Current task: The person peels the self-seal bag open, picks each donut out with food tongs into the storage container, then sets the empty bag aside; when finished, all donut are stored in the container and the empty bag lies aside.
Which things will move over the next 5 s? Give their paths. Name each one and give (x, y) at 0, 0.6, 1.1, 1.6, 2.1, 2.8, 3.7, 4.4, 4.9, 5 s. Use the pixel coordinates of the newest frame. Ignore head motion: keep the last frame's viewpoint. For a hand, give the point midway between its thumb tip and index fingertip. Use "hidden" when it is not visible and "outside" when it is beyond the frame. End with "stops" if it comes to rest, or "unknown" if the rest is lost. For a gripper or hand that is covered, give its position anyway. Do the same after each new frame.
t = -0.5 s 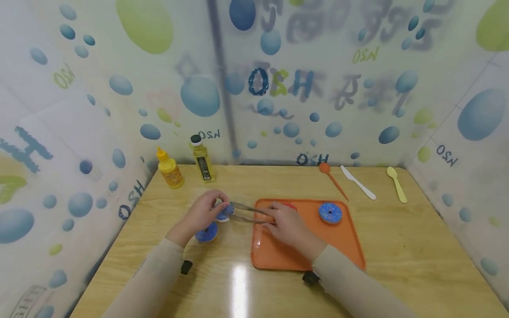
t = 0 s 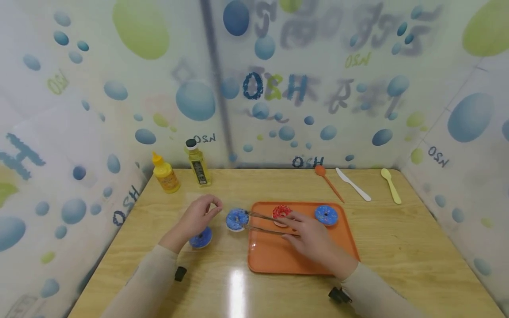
metal food tongs: (270, 224) (297, 230) (322, 231) (342, 236) (357, 240) (369, 246) (356, 239) (307, 231) (280, 231) (275, 230)
blue donut with dark sprinkles: (237, 220) (261, 223) (284, 222) (304, 227) (315, 234) (324, 240) stops
right hand: (275, 229) (302, 235) (327, 236) (351, 243) (364, 246) (375, 251) (360, 245) (310, 237) (285, 235) (281, 234)

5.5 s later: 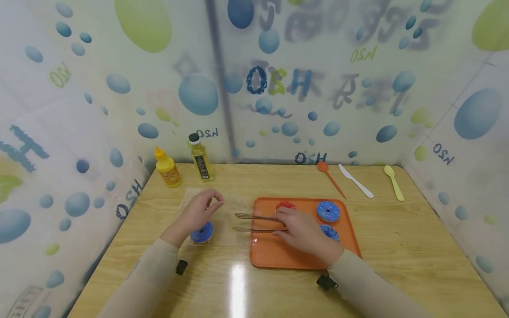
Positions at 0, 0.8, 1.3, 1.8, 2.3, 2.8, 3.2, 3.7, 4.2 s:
metal food tongs: (262, 224) (241, 227) (234, 226) (235, 227) (248, 227) (268, 229) (289, 231) (310, 240) (318, 245)
blue donut with light sprinkles: (202, 232) (202, 232) (202, 232) (202, 231) (214, 227) (233, 227) (253, 228) (273, 234) (282, 239)
left hand: (219, 202) (220, 202) (219, 203) (219, 204) (215, 206) (212, 207) (207, 208) (201, 212) (201, 213)
right hand: (266, 228) (244, 227) (239, 227) (237, 229) (250, 228) (272, 231) (293, 235) (314, 244) (325, 249)

